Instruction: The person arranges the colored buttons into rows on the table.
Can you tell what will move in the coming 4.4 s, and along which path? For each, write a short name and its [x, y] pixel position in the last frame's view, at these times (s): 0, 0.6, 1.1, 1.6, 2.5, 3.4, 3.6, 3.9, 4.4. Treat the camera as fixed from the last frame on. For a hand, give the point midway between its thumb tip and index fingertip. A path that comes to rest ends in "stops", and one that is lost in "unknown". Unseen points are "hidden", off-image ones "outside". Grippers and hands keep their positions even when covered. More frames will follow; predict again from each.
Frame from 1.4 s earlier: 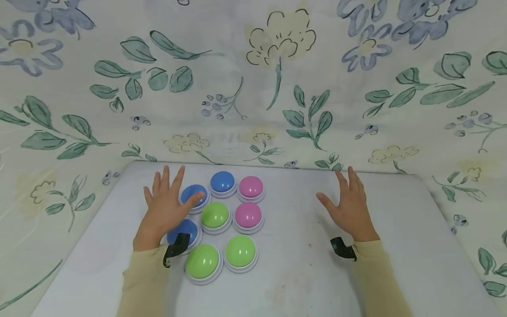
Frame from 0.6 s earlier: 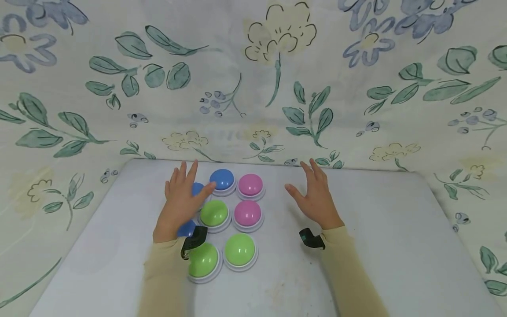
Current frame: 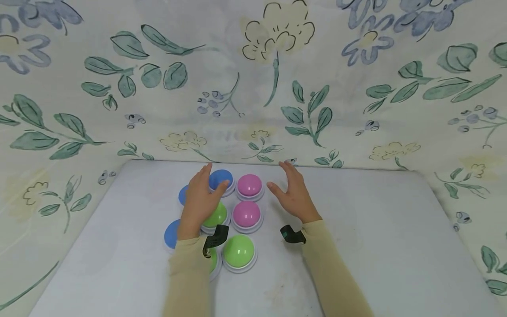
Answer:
pink button: [250, 187] [250, 187] [250, 186] [250, 186] [249, 184] [254, 179] [256, 179] [260, 179] [268, 180]
left hand: [206, 173] [221, 177] [231, 185] [231, 186] [231, 185] [236, 182] [239, 181] [244, 181] [251, 182]
right hand: [261, 173] [250, 180] [247, 186] [245, 188] [246, 184] [250, 180] [252, 181] [257, 180] [264, 182]

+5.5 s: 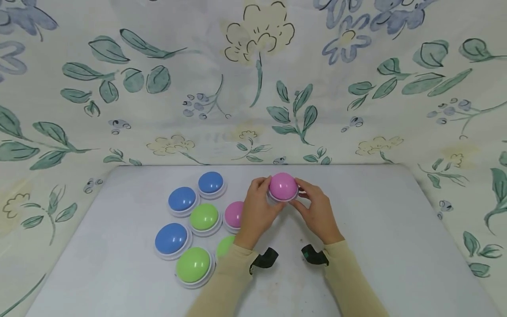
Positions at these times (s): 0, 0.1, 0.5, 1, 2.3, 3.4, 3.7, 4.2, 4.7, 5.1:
pink button: [283, 188] [286, 189] [298, 192] [311, 191] [332, 197] [332, 199] stops
left hand: [265, 189] [268, 190] [280, 192] [293, 192] [314, 198] [313, 200] [308, 199] [299, 192] [276, 189] [256, 189]
right hand: [279, 190] [282, 191] [294, 195] [307, 195] [327, 200] [327, 202] [329, 202] [326, 198] [306, 199] [288, 202]

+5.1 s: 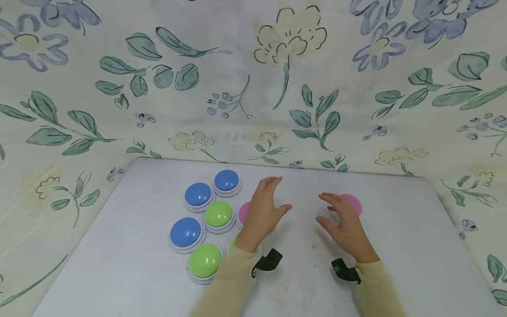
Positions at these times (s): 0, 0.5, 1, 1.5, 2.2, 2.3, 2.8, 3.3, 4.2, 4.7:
pink button: [250, 216] [250, 216] [250, 216] [250, 216] [250, 216] [252, 216] [253, 215] [256, 214] [263, 207] [268, 205]
left hand: [273, 191] [253, 193] [238, 196] [236, 203] [235, 209] [235, 211] [236, 216] [239, 213] [245, 206] [249, 204]
right hand: [304, 206] [283, 205] [267, 207] [258, 207] [251, 213] [250, 214] [249, 215] [251, 213] [259, 207] [264, 206]

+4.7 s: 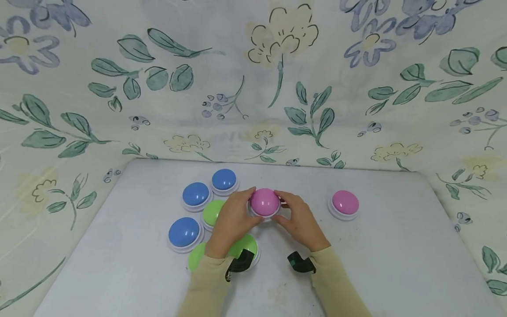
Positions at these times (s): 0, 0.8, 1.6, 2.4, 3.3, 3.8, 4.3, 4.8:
pink button: [265, 203] [273, 202] [282, 201] [295, 198] [308, 197] [312, 198] [313, 201] [314, 202]
left hand: [246, 202] [254, 202] [263, 203] [278, 199] [290, 198] [294, 199] stops
right hand: [261, 204] [267, 203] [275, 203] [288, 199] [301, 198] [305, 200] stops

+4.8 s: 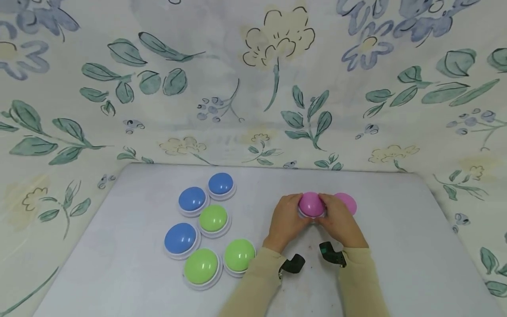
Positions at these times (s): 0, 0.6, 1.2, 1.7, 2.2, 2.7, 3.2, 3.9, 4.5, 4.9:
left hand: [293, 205] [294, 204] [294, 205] [289, 200] [280, 192] [260, 184] [242, 179] [220, 176] [207, 187] [200, 196]
right hand: [304, 205] [304, 205] [302, 205] [300, 201] [294, 198] [286, 200] [278, 200] [267, 203] [246, 207] [233, 205]

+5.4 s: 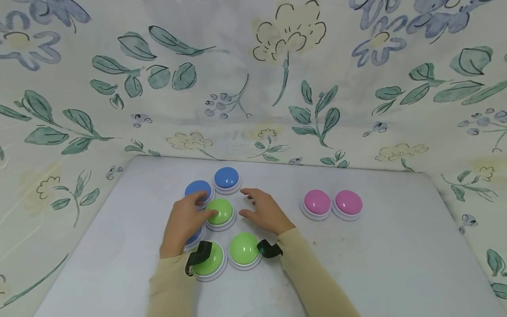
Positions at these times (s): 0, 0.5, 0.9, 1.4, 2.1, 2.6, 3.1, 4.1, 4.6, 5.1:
green button: [219, 214] [219, 213] [219, 214] [219, 214] [222, 211] [226, 208] [233, 207] [252, 201] [262, 200] [271, 197]
left hand: [199, 201] [201, 213] [202, 216] [204, 218] [206, 214] [208, 210] [215, 208] [233, 202] [244, 200] [252, 197]
right hand: [228, 200] [220, 208] [218, 211] [216, 211] [220, 209] [223, 207] [231, 206] [249, 202] [259, 200] [267, 197]

